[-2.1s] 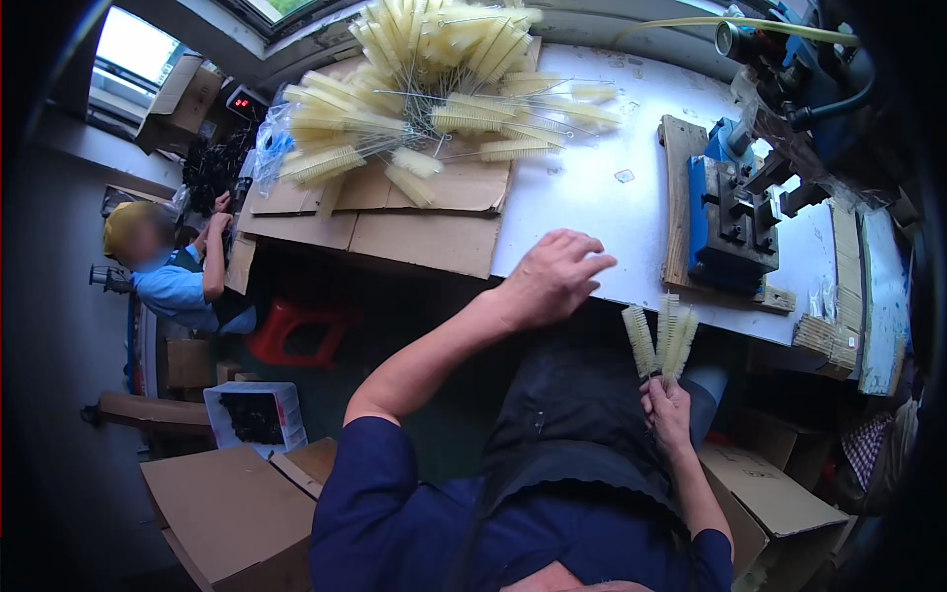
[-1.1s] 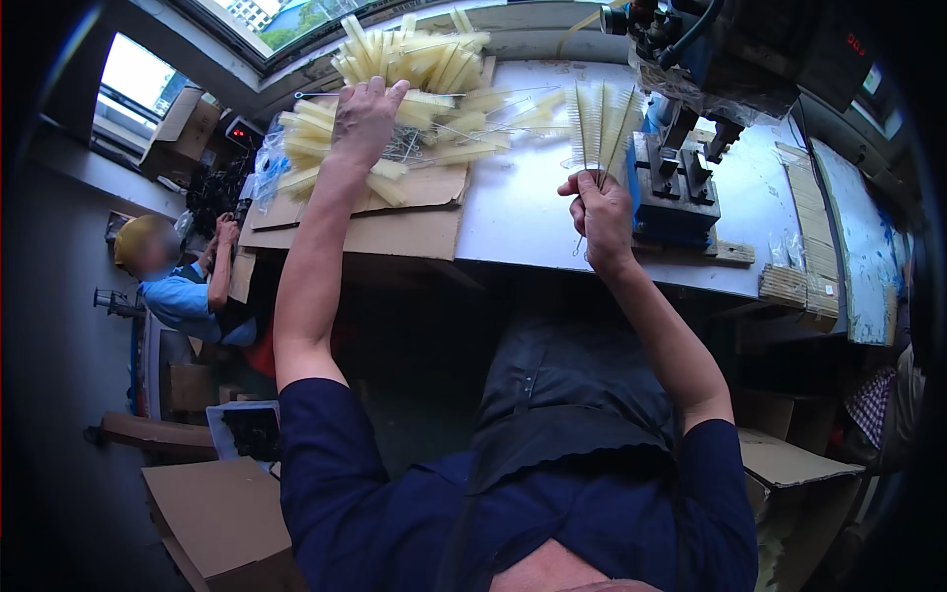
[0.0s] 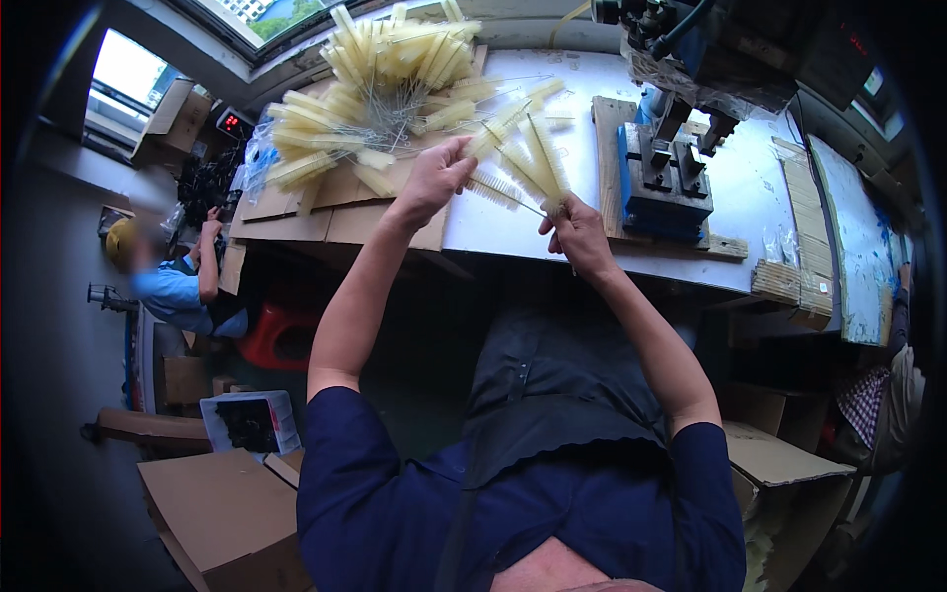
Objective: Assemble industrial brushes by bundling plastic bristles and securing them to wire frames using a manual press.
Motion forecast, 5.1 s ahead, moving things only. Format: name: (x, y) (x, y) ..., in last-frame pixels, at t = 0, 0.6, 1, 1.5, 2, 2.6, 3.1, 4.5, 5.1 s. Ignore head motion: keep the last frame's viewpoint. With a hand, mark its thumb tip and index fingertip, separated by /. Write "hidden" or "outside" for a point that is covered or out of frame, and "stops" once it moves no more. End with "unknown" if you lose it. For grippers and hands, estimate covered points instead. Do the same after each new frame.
large bundle of yellow wire brushes: (547, 175) (579, 203) (586, 233) (576, 246) (604, 207) (597, 212) (568, 243) (545, 259) (562, 261)
pair of yellow wire brushes: hidden hidden (490, 122) (524, 108) (528, 142) hidden hidden hidden hidden
left hand: (477, 162)/(482, 146) (553, 207)/(559, 205) (488, 126)/(485, 111) (510, 121)/(508, 113) (539, 175)/(550, 181) (392, 143)/(393, 138) (385, 157)/(378, 161) (334, 145)/(340, 137) (342, 139)/(349, 135)
right hand: (548, 207)/(544, 217) (564, 236)/(558, 243) (575, 267)/(577, 275) (569, 280)/(571, 290) (579, 234)/(571, 237) (583, 245)/(582, 257) (559, 275)/(560, 290) (540, 292)/(548, 303) (551, 296)/(559, 306)

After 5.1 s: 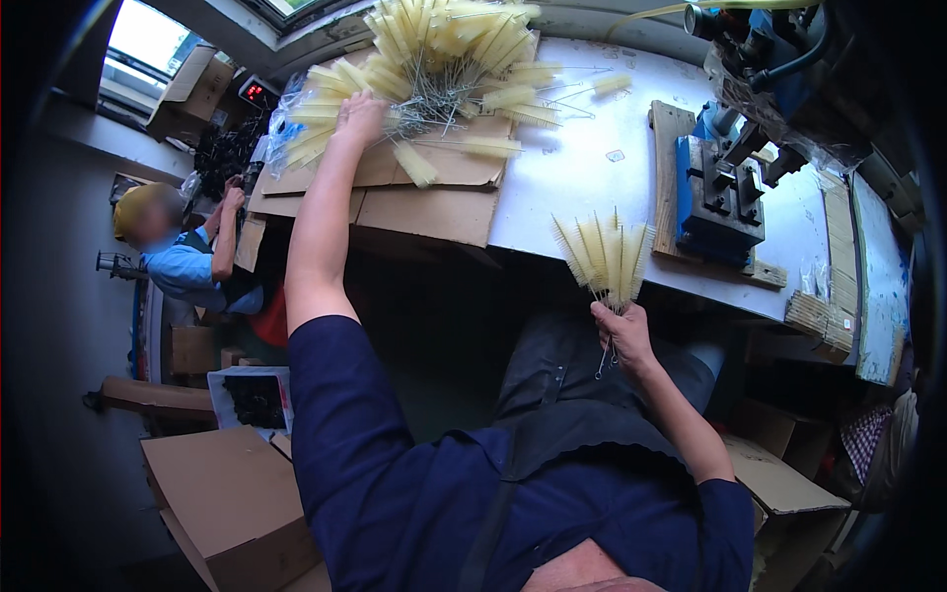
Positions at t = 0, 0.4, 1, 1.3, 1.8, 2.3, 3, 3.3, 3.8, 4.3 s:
large bundle of yellow wire brushes: (608, 269) (598, 272) (597, 277) (605, 282) (609, 282) (623, 268) (648, 247) (683, 309) (638, 211) (598, 207)
handful of yellow wire brushes: (334, 107) (338, 113) (337, 118) (343, 105) (321, 114) (291, 96) (546, 152) (554, 157) (571, 187) hidden
left hand: (376, 118)/(383, 114) (381, 143)/(384, 132) (383, 137)/(388, 126) (384, 126)/(391, 112) (369, 108)/(374, 105) (360, 89)/(367, 84) (591, 194)/(598, 191) (599, 208)/(606, 207) (582, 240)/(600, 234) (584, 257)/(608, 246)
right hand: (594, 305)/(600, 315) (587, 308)/(592, 317) (587, 314)/(592, 323) (592, 319)/(598, 329) (594, 321)/(596, 331) (604, 303)/(602, 314) (630, 283)/(627, 289) (661, 347)/(658, 357) (611, 244)/(609, 240) (588, 253)/(589, 248)

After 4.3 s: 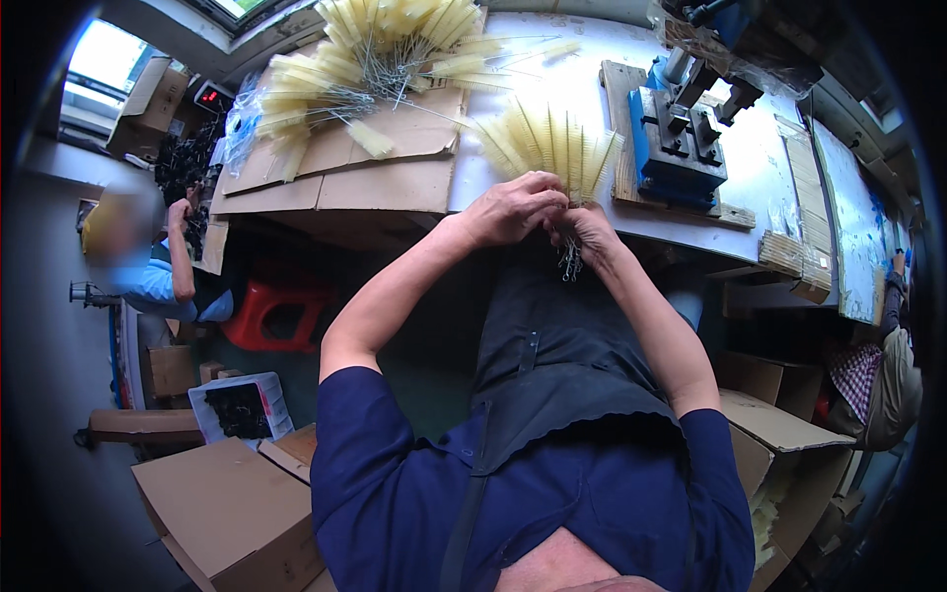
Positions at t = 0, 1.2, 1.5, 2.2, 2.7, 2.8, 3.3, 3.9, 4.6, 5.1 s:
large bundle of yellow wire brushes: (555, 163) (574, 152) stops
single yellow wire brush: (462, 121) (515, 145) (515, 147) hidden hidden hidden hidden hidden hidden hidden
small bunch of yellow wire brushes: (370, 139) (370, 139) (370, 139) (370, 139) (322, 89) (270, 80) (232, 78) (297, 132) (297, 118) (281, 135)
left hand: (546, 212)/(568, 197) (521, 143)/(518, 139) (511, 159)/(503, 148) (329, 155)/(346, 130) (340, 95)/(331, 85) (309, 80)/(293, 77) (271, 69)/(264, 70) (314, 130)/(317, 141) (329, 99)/(329, 104) (335, 107)/(324, 113)
right hand: (550, 210)/(551, 206) (543, 186)/(537, 185) (544, 184)/(538, 186) (548, 188)/(546, 190) (551, 190)/(550, 192) (548, 189)/(548, 192) (547, 194)/(546, 195) (551, 194)/(549, 195) (551, 200)/(549, 200) (568, 193)/(561, 193)

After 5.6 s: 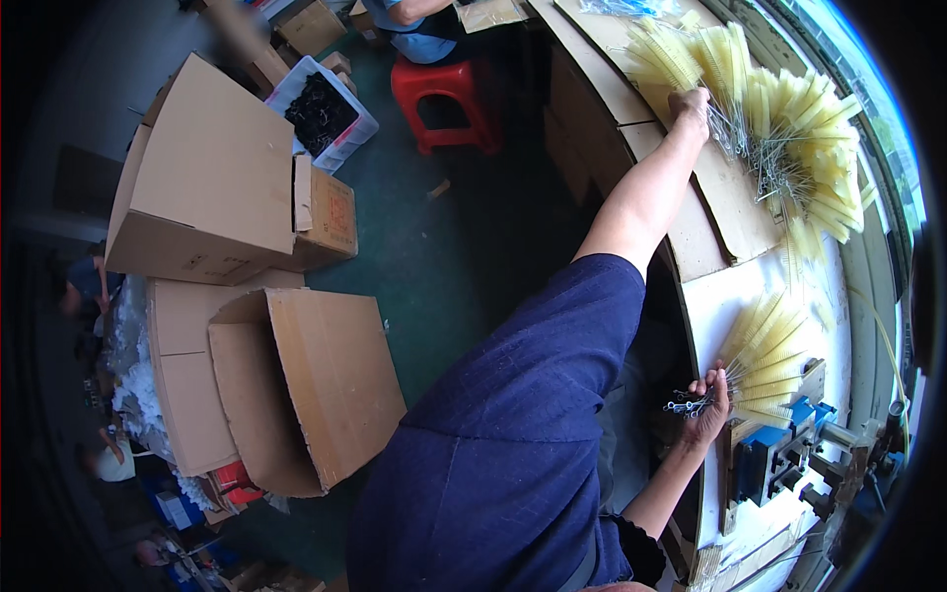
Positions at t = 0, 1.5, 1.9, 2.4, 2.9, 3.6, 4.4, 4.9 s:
large bundle of yellow wire brushes: (759, 360) (758, 365) (776, 345) (790, 318) (780, 338) (762, 358) (781, 368) (795, 309)
small bunch of yellow wire brushes: (670, 67) (747, 287) hidden hidden hidden hidden hidden hidden
left hand: (709, 99)/(707, 96) (736, 333)/(737, 330) (747, 356)/(752, 341) (752, 342)/(764, 339) (742, 358)/(759, 342) (735, 380)/(712, 373) (730, 402)/(726, 403) (810, 262)/(812, 251)
right hand: (723, 376)/(719, 365) (719, 366)/(727, 354) (730, 366)/(751, 357) (740, 348)/(756, 335) (731, 359)/(751, 342) (717, 372)/(708, 356) (698, 427)/(675, 396) (648, 431)/(634, 423)

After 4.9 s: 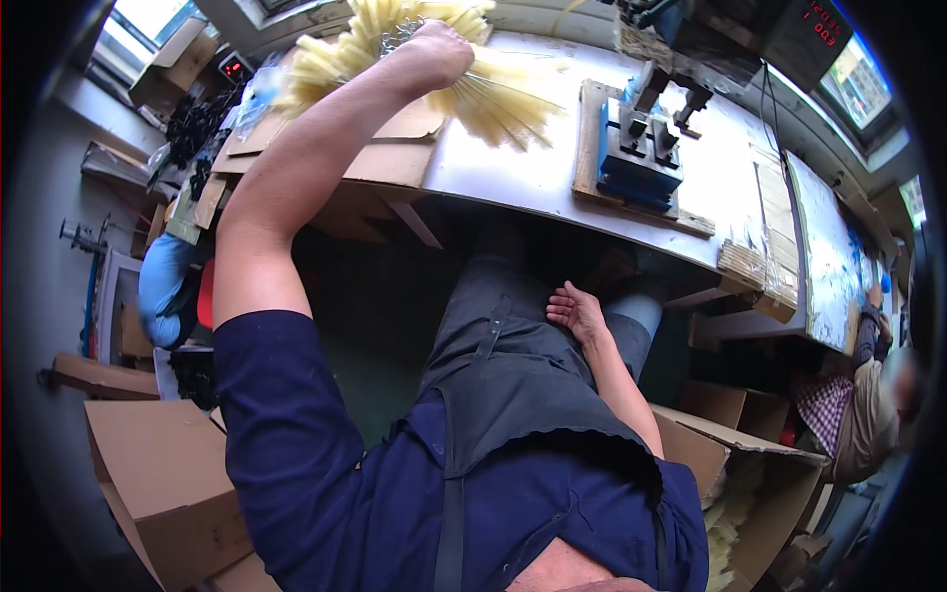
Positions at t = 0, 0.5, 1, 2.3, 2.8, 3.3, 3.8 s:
large bundle of yellow wire brushes: (488, 95) (501, 124) (464, 67) (615, 222) (607, 266) (595, 279) (587, 281)
single yellow wire brush: (553, 65) (553, 65) (553, 65) (553, 65) (553, 65) (498, 17) (518, 41)
left hand: (450, 67)/(446, 63) (487, 93)/(493, 84) (421, 46)/(426, 40) (554, 298)/(565, 266) (524, 75)/(524, 75) (495, 47)/(496, 50) (512, 68)/(513, 83)
right hand: (569, 281)/(559, 292) (578, 286)/(569, 293) (577, 275)/(568, 282) (559, 260)/(562, 249) (561, 301)/(563, 294) (552, 315)/(552, 307) (556, 322)/(553, 308)

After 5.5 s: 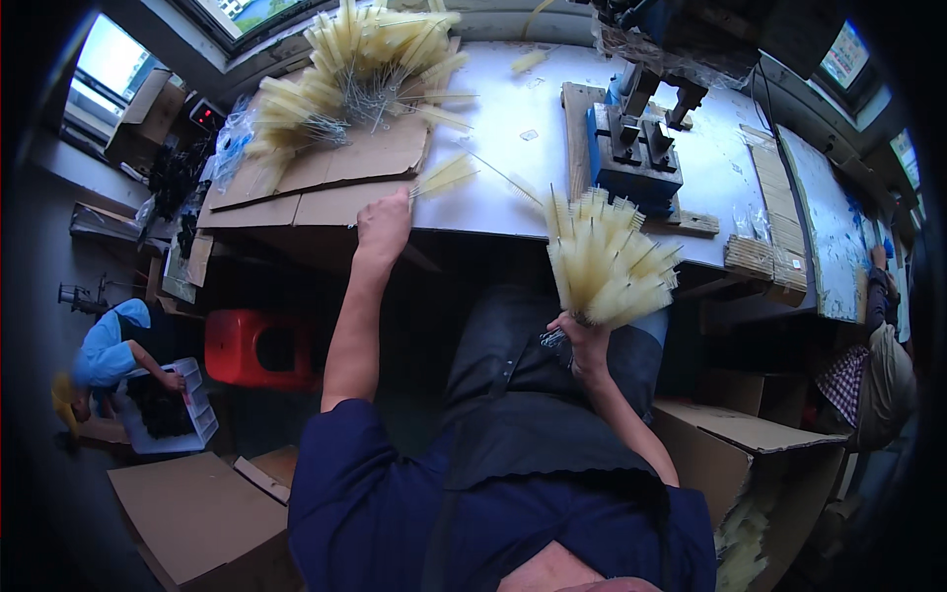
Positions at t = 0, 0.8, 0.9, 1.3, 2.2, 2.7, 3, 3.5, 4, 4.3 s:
large bundle of yellow wire brushes: (604, 269) (594, 270) (594, 268) (600, 267) (606, 275) (576, 322) (577, 328) (573, 299) (546, 293) (558, 301)
several yellow wire brushes: (438, 179) (350, 140) (362, 159) (321, 158) (505, 105) (543, 48) (551, 62) (526, 74) (549, 99) (555, 83)
single yellow wire brush: (528, 61) (528, 61) (528, 61) (528, 61) (528, 61) (528, 61) (562, 58) (532, 136) (555, 168) (559, 180)
left hand: (401, 205)/(404, 201) (326, 191)/(329, 186) (328, 195)/(331, 195) (291, 196)/(293, 196) (458, 128)/(462, 121) (516, 73)/(516, 66) (530, 85)/(526, 82) (490, 109)/(492, 110) (503, 125)/(521, 117) (522, 123)/(530, 121)
right hand: (561, 316)/(567, 305) (552, 316)/(561, 302) (553, 317)/(561, 303) (557, 315)/(567, 300) (564, 323)/(572, 310) (575, 330)/(573, 316) (578, 329)/(576, 316) (556, 338)/(553, 322) (535, 329)/(549, 306) (543, 338)/(555, 316)

